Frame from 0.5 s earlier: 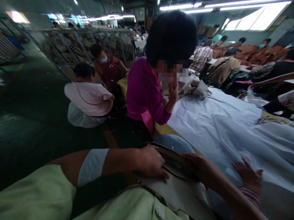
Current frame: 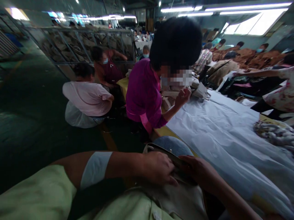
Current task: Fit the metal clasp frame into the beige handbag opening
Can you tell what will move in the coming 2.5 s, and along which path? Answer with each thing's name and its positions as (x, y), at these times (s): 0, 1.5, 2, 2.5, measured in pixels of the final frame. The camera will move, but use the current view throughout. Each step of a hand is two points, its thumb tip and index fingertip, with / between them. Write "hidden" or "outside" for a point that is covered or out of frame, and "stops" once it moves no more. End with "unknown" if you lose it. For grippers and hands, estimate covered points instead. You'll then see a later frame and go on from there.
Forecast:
beige handbag: (175, 186) (169, 181) (168, 176) (168, 172)
left hand: (174, 187)/(169, 172) (170, 162)/(169, 158) (167, 160)/(166, 156) (166, 161)/(165, 157)
right hand: (180, 165)/(175, 164) (182, 150)/(184, 155) (205, 148)/(205, 151) (190, 137)/(190, 141)

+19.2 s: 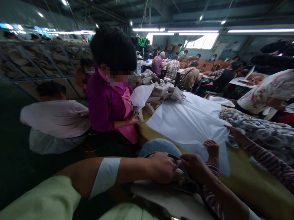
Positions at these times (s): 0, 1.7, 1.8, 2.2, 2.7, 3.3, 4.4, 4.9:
beige handbag: (169, 191) (169, 184) (170, 184) (164, 190) (165, 187) stops
white stuffing paper: hidden (165, 167) (167, 167) (162, 161) (163, 163) hidden (164, 169) (165, 166)
left hand: (177, 176)/(174, 174) (153, 166)/(153, 163) (154, 167)/(155, 161) (157, 159)/(154, 158) (153, 164)/(154, 161) (157, 195)/(162, 173) (151, 172)/(149, 169) (146, 165)/(149, 161)

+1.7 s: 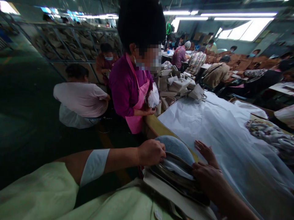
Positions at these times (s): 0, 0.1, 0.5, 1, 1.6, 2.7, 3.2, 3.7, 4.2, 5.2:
beige handbag: (177, 185) (179, 186) (172, 189) (173, 187) (175, 187) (174, 189) (175, 187) (174, 191) stops
white stuffing paper: (175, 167) (177, 168) (173, 161) (173, 162) hidden (174, 169) (176, 167) (173, 167) (171, 164) (171, 161)
left hand: (162, 162)/(163, 160) (164, 164)/(166, 158) (168, 158)/(164, 155) (163, 161)/(164, 158) (165, 192)/(172, 173) (160, 168)/(158, 165) (157, 160)/(160, 157) (166, 167)/(169, 158) (163, 154)/(162, 157) (169, 162)/(165, 158)

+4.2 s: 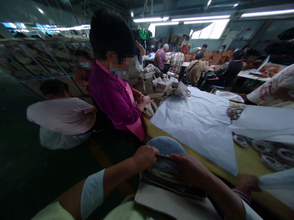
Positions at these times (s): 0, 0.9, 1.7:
left hand: (156, 156)/(157, 159) (164, 163)/(159, 160) (165, 168)/(170, 158)
right hand: (173, 171)/(167, 158) (168, 170)/(169, 169) (182, 169)/(178, 166)

